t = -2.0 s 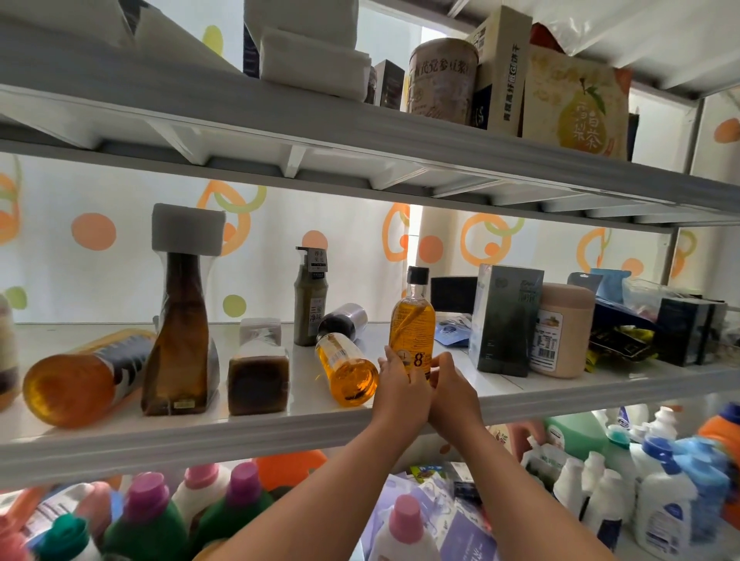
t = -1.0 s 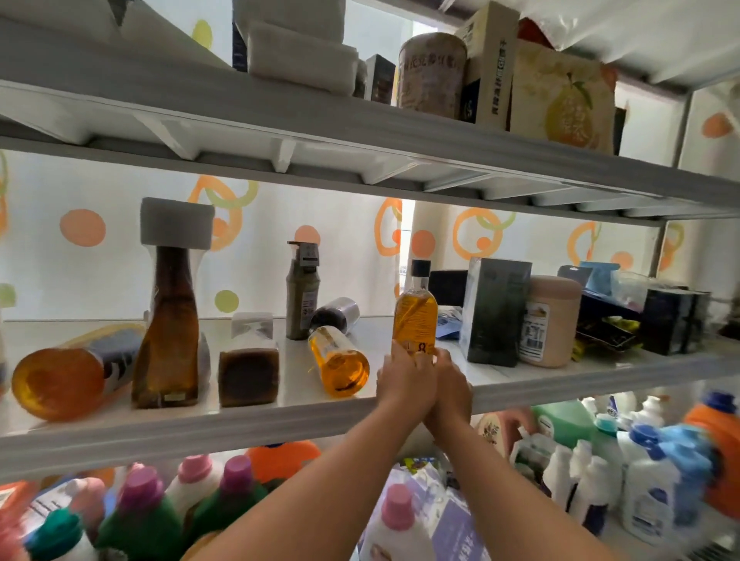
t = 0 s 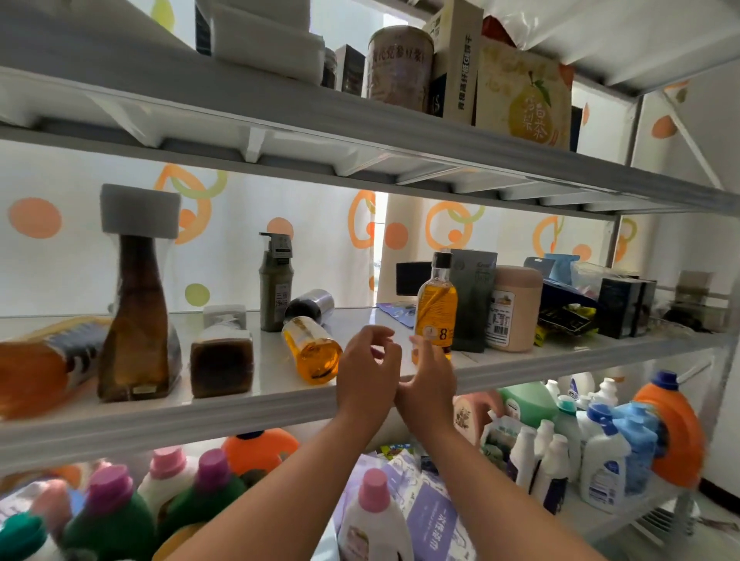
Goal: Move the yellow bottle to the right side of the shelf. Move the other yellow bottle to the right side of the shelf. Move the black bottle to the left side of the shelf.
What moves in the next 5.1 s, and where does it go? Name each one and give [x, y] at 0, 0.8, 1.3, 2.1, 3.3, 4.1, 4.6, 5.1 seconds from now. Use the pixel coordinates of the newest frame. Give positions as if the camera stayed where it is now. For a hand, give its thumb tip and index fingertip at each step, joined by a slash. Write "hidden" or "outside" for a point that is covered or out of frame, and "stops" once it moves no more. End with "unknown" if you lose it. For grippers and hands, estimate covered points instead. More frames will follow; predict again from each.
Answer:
yellow bottle with black cap: [310, 347] [313, 344] [360, 343] [379, 339] [392, 338] [384, 343] [378, 346] [378, 346]
left hand: [391, 338]/[394, 331] [321, 345]/[303, 329] [371, 354]/[352, 350] [387, 350]/[372, 350] [394, 352]/[381, 348] [349, 343]/[352, 346] [217, 337]/[199, 319] [210, 354]/[205, 324]
right hand: [378, 365]/[409, 335] [313, 351]/[336, 326] [365, 359]/[379, 320] [380, 358]/[399, 326] [384, 362]/[406, 330] [370, 356]/[402, 320] [205, 380]/[224, 333] [214, 363]/[231, 335]

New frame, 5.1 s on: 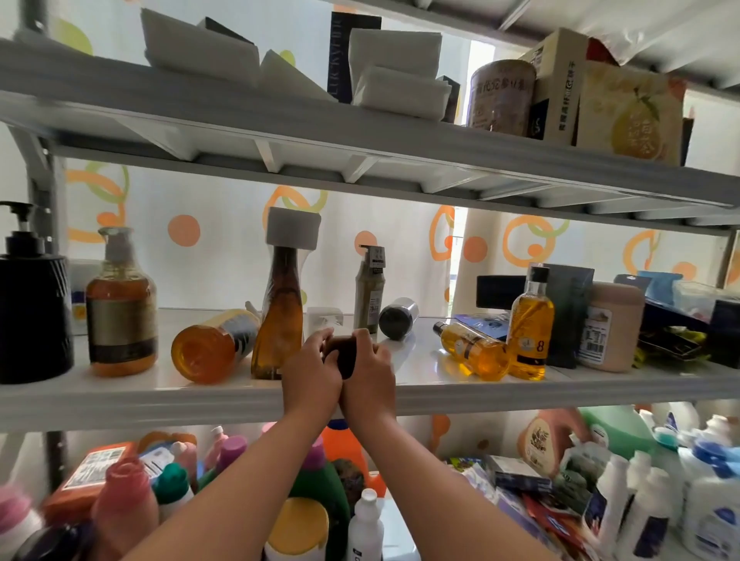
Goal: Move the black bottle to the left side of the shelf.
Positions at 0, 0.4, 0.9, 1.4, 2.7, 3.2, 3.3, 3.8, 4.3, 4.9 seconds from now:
dark brown square bottle: [336, 346] [353, 349] [394, 358] [414, 360] [410, 352] [413, 350] [415, 350] [417, 350] stops
left hand: [334, 346]/[329, 322] [349, 349]/[344, 324] [387, 360]/[384, 332] [413, 360]/[408, 332] [405, 355]/[405, 327] [410, 352]/[409, 327] [411, 352]/[409, 327] [412, 351]/[413, 327] [422, 353]/[423, 331] [419, 351]/[418, 326]
right hand: [337, 355]/[350, 332] [353, 358]/[365, 336] [389, 376]/[404, 345] [411, 379]/[432, 342] [406, 368]/[426, 333] [406, 363]/[429, 335] [406, 364]/[429, 335] [406, 361]/[433, 334] [418, 362]/[440, 333] [413, 361]/[442, 332]

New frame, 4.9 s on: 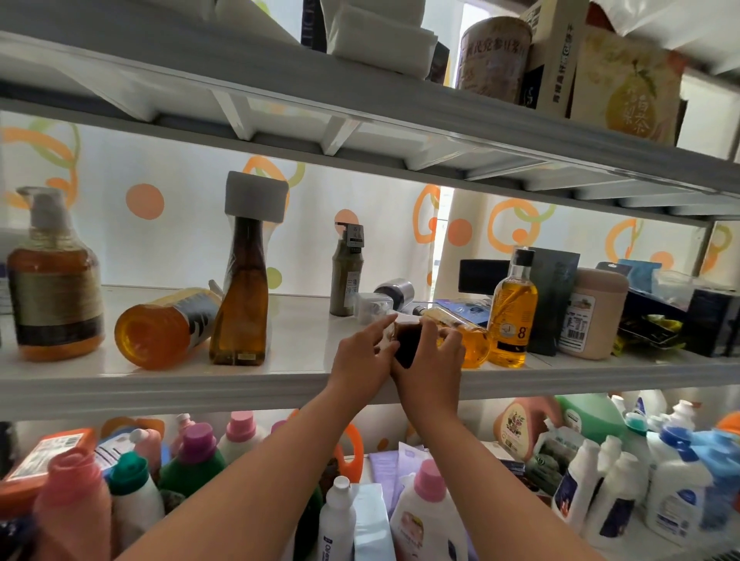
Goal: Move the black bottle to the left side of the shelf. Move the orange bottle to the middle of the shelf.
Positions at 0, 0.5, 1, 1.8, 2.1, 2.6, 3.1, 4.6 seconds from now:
tapered brown bottle with foam-wrapped top: [245, 275] [248, 274] [280, 276] [360, 284] stops
round orange bottle: [166, 329] [166, 329] [166, 329] [166, 329] [166, 329] [173, 325] [209, 330] [286, 327]
left hand: [395, 336]/[395, 309] [254, 294]/[230, 271] [279, 314]/[255, 299] [360, 321]/[337, 304] [338, 326]/[328, 312] [162, 307]/[153, 285] [197, 324]/[188, 311] [273, 330]/[265, 318]
right hand: [389, 347]/[421, 317] [244, 327]/[281, 294] [268, 328]/[292, 310] [353, 336]/[379, 308] [335, 331]/[353, 309] [145, 341]/[181, 289] [207, 327]/[223, 293] [267, 352]/[269, 315]

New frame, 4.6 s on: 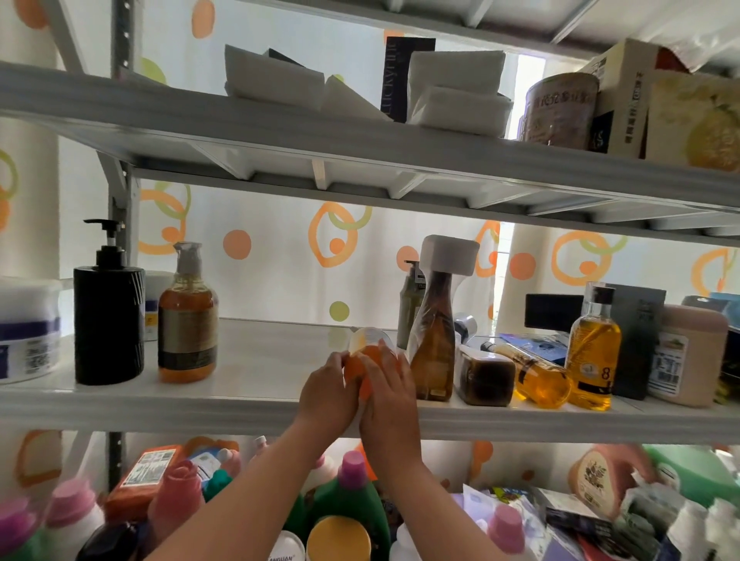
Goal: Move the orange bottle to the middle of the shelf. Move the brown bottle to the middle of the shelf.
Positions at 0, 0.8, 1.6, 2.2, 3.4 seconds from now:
round orange bottle: [369, 360] [386, 368] stops
amber pump bottle with gold label: [187, 323] [187, 323] [199, 313] [318, 328] [331, 330]
left hand: [358, 362]/[348, 351] [300, 341]/[292, 335] [216, 343]/[182, 335] [317, 365]/[294, 343] [328, 374]/[300, 344]
right hand: [355, 382]/[357, 348] [316, 372]/[313, 348] [191, 352]/[218, 343] [307, 368]/[328, 355] [313, 396]/[318, 369]

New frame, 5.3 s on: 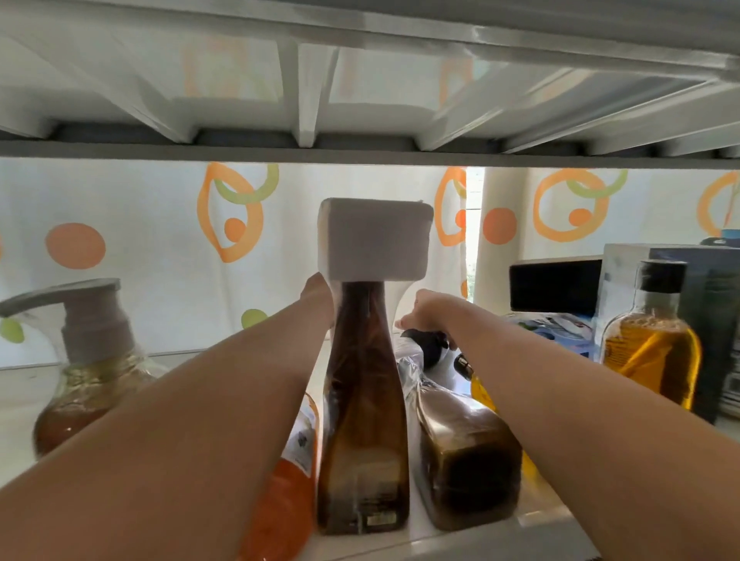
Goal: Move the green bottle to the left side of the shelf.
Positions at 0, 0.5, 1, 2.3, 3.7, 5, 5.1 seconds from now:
green pump bottle: hidden hidden [323, 277] outside outside outside outside
round black and silver bottle: [425, 344] [434, 341] [437, 305] [521, 499] outside outside outside
right hand: [400, 320]/[424, 303] [416, 320]/[447, 297] [418, 280]/[447, 259] [455, 431]/[564, 316] outside outside outside

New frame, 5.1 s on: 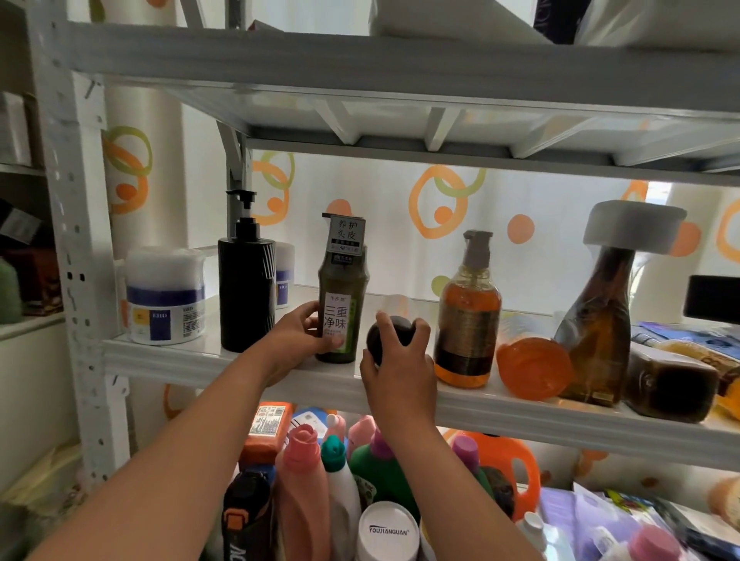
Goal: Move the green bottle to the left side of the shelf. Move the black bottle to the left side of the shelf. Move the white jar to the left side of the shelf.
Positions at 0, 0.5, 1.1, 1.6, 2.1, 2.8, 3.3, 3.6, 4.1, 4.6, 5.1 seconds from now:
round black and silver bottle: [392, 332] [402, 338] [399, 339] [404, 341] [404, 341] [415, 347] stops
black pump bottle: [246, 283] [246, 283] [246, 283] [252, 284] [275, 289] [282, 291] [295, 292] stops
white jar with blue band: [283, 274] [283, 274] [283, 274] [283, 274] [283, 274] [283, 274] [283, 274] [283, 274] [283, 274] [258, 268] [257, 271]
left hand: [345, 342]/[337, 304] [353, 339]/[344, 303] [250, 305]/[208, 286] [282, 321]/[239, 300] [301, 327]/[258, 303] [303, 331]/[265, 307] [309, 329]/[274, 303] [256, 312]/[230, 290] [208, 275]/[224, 279] [244, 267]/[259, 269] [249, 263]/[264, 275]
right hand: [369, 349]/[382, 308] [379, 354]/[391, 314] [372, 356]/[391, 302] [380, 359]/[402, 317] [382, 360]/[407, 309] [327, 306]/[382, 242] [334, 306]/[390, 241] [302, 295]/[336, 244] [219, 289]/[220, 289] [270, 274]/[273, 273] [265, 272]/[274, 282]

